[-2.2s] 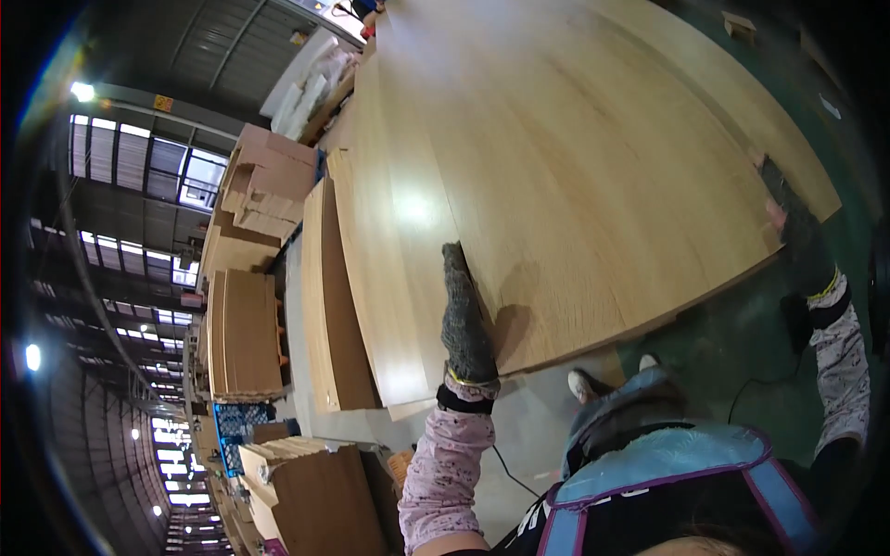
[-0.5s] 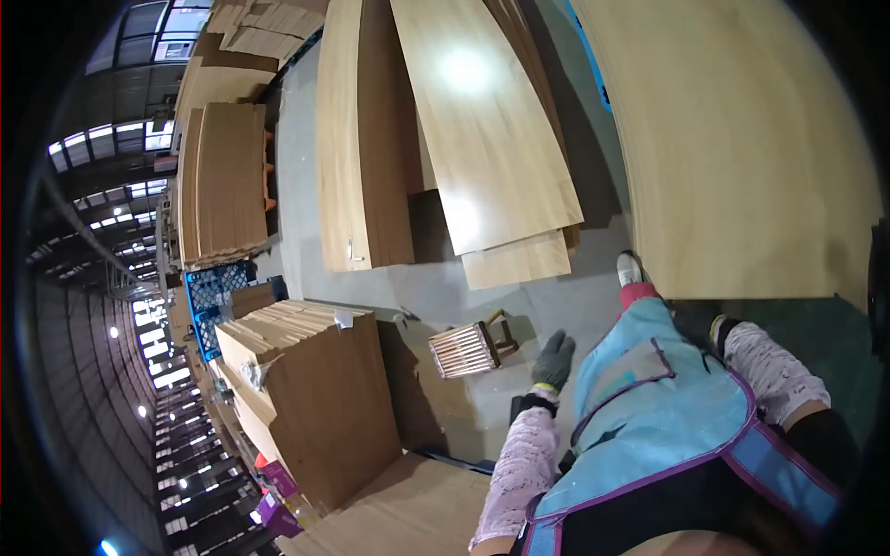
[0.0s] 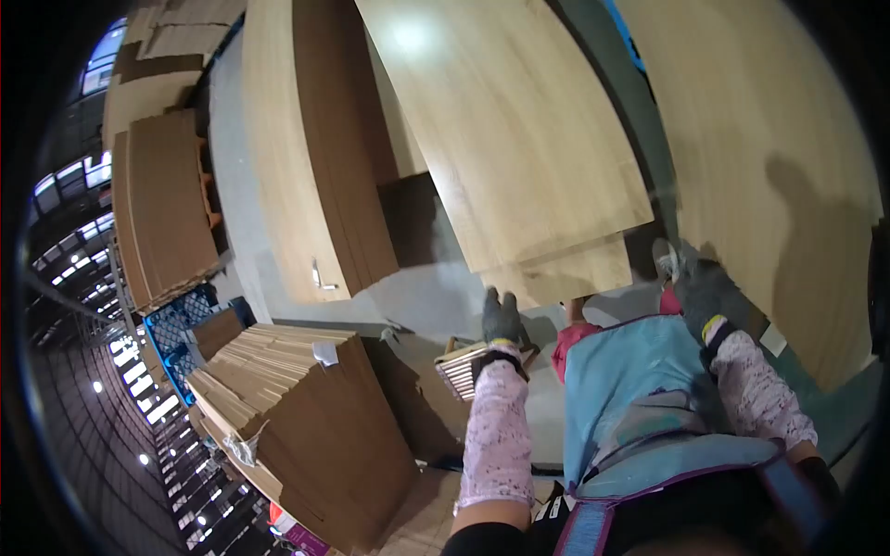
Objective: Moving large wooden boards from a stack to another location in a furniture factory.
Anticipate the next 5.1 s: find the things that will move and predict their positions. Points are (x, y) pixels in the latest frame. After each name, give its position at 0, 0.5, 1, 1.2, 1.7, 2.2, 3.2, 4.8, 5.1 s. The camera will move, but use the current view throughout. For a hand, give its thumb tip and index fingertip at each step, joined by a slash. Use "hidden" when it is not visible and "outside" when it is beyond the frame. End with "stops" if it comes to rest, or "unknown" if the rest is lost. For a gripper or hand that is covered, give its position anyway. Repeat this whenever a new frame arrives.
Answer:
long light wood-grain boards: (501, 104) (503, 129) (495, 125) (493, 123) (495, 116) (513, 121) (498, 57) (423, 252) (466, 312)
left hand: (511, 293)/(493, 290) (477, 239)/(464, 245) (478, 243)/(458, 244) (482, 245)/(456, 246) (486, 246)/(457, 248) (528, 236)/(491, 235) (501, 253)/(495, 256) (387, 410)/(387, 385) (396, 423)/(382, 424)
right hand: (673, 281)/(681, 257) (626, 194)/(643, 192) (601, 216)/(628, 197) (605, 213)/(630, 198) (615, 209)/(632, 200) (667, 181)/(662, 189) (654, 226)/(687, 220) (606, 529)/(652, 519) outside/(669, 550)

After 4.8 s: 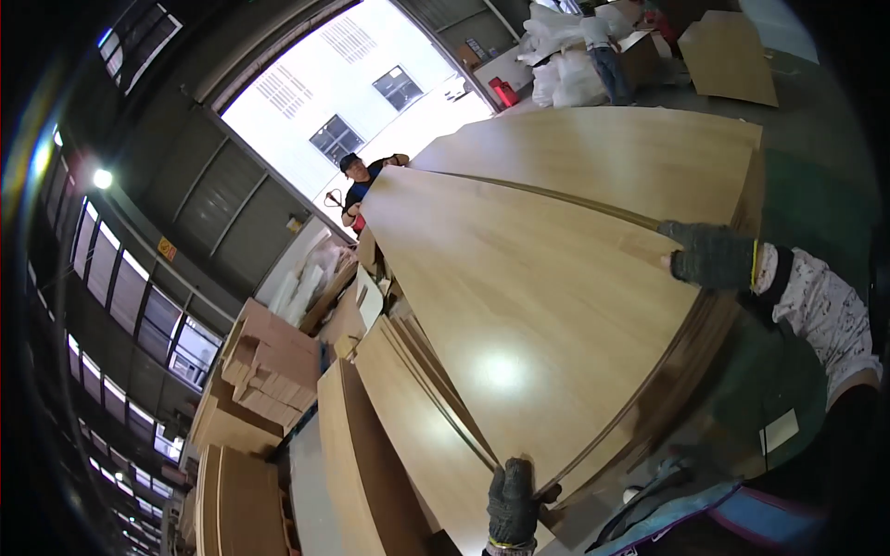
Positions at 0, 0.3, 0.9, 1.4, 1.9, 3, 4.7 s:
long light wood-grain boards: (508, 299) (521, 275) (547, 320) (559, 311) (565, 313) (593, 281) (449, 483)
left hand: (540, 463)/(533, 459) (555, 473)/(537, 457) (539, 541)/(529, 532) (553, 546)/(527, 520) (585, 520)/(574, 488) (585, 474)/(538, 434) outside
right hand: (678, 251)/(675, 225) (696, 225)/(694, 196) (766, 224)/(769, 197) (785, 241)/(770, 219) (790, 224)/(774, 207) (793, 219)/(773, 197) unknown

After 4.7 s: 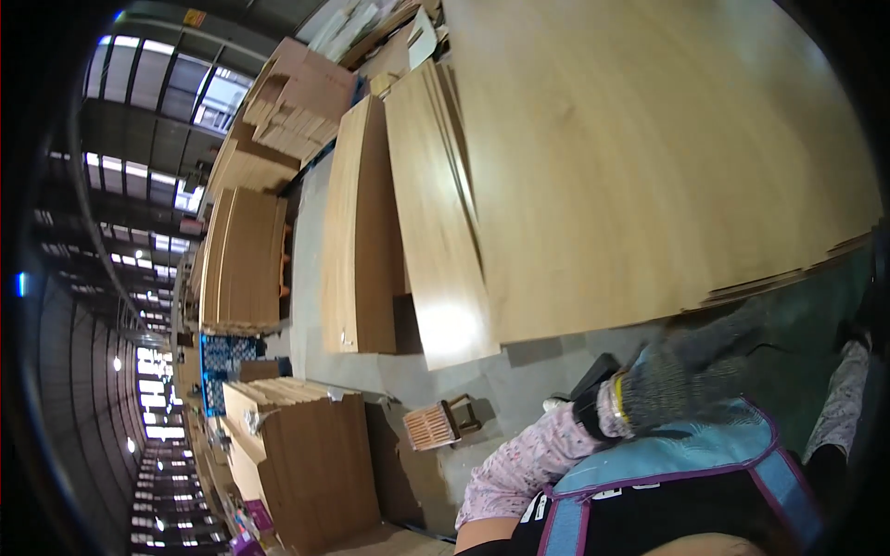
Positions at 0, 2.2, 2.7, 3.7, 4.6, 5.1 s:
long light wood-grain boards: (431, 215) (457, 276) (455, 271) (453, 252) (416, 206) (408, 173)
left hand: (733, 377)/(745, 303) (443, 341)/(436, 347) (439, 337)/(433, 336) (441, 333)/(437, 337) (383, 347)/(388, 351) (369, 325)/(376, 330)

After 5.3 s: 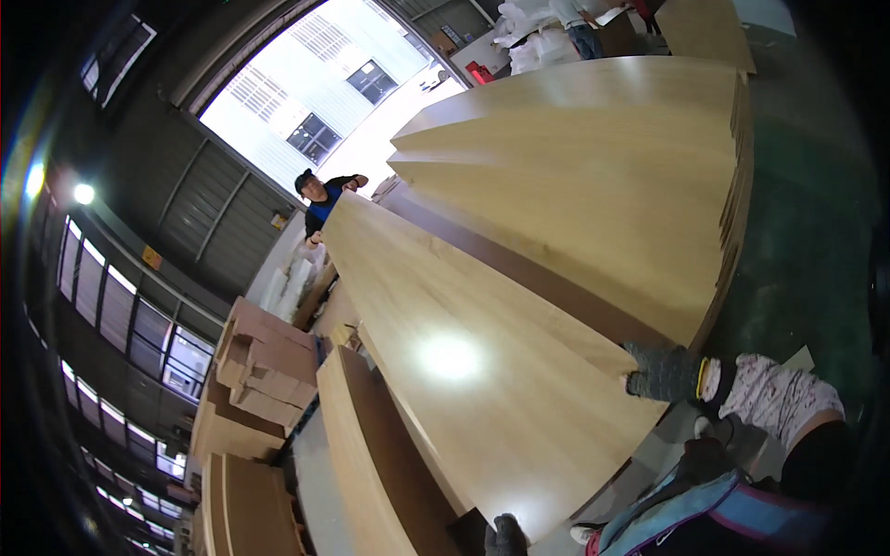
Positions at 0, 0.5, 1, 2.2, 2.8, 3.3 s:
long light wood-grain boards: (480, 341) (527, 224) (558, 165) (600, 128) (595, 150) (617, 149)
left hand: (491, 525)/(503, 522) (573, 430)/(550, 404) (611, 290)/(606, 296) (667, 181)/(661, 198) (637, 230)/(622, 205) (666, 200)/(666, 190)
right hand: (624, 385)/(628, 350) (669, 172)/(664, 155) (680, 77)/(674, 57) (713, 90)/(715, 98) (709, 81)/(701, 88) (712, 77)/(698, 83)

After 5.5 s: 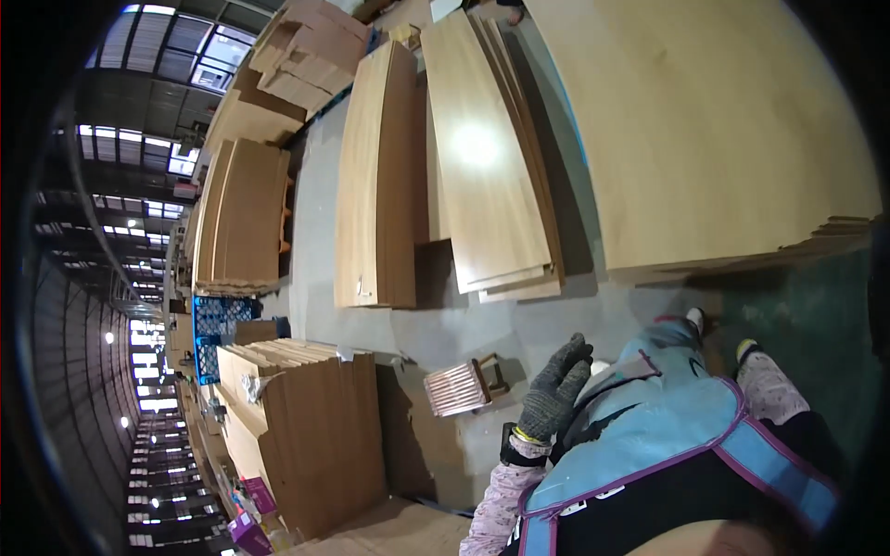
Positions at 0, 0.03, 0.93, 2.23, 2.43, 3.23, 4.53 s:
long light wood-grain boards: (480, 153) (480, 153) (480, 153) (473, 200) (477, 201) (464, 195) (416, 89)
left hand: (585, 365)/(582, 337) (576, 367)/(572, 340) (482, 331)/(479, 331) (457, 286)/(457, 291) (456, 286)/(455, 293) (453, 288)/(457, 298) (398, 268)/(399, 263)
right hand: (721, 322)/(724, 316) (707, 324)/(709, 321) (572, 297)/(580, 291) (537, 274)/(551, 272) (535, 274)/(548, 273) (531, 285)/(549, 293) (540, 253)/(559, 252)

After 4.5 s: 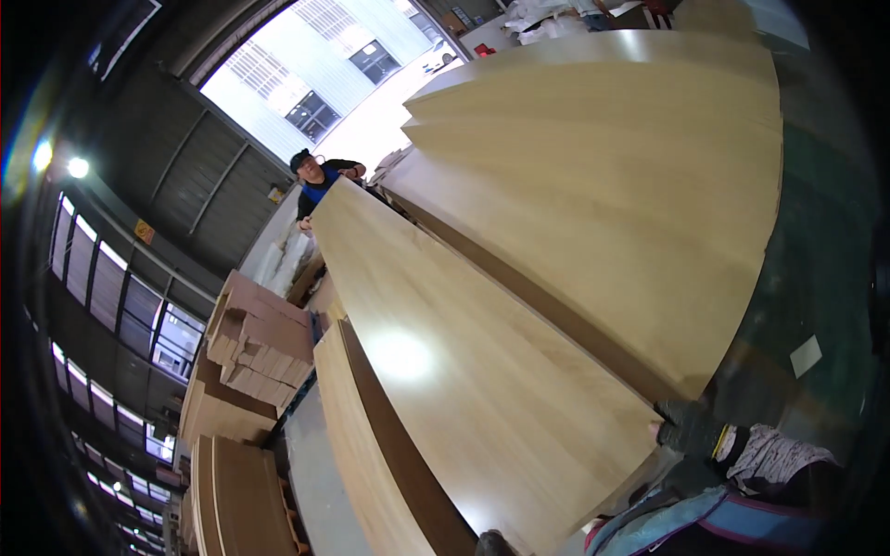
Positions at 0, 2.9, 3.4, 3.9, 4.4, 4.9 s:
long light wood-grain boards: (459, 347) (624, 110) (626, 97) (637, 96) (642, 90) (652, 85)
left hand: (511, 539)/(500, 534) (684, 105)/(648, 119) (667, 131)/(657, 120) (686, 134)/(675, 103) (702, 89)/(671, 71) (703, 85)/(679, 65)
right hand: (658, 429)/(666, 417) (730, 58)/(724, 60) (725, 43)/(717, 48) (725, 40)/(714, 50) (736, 48)/(725, 55) (743, 56)/(736, 43)

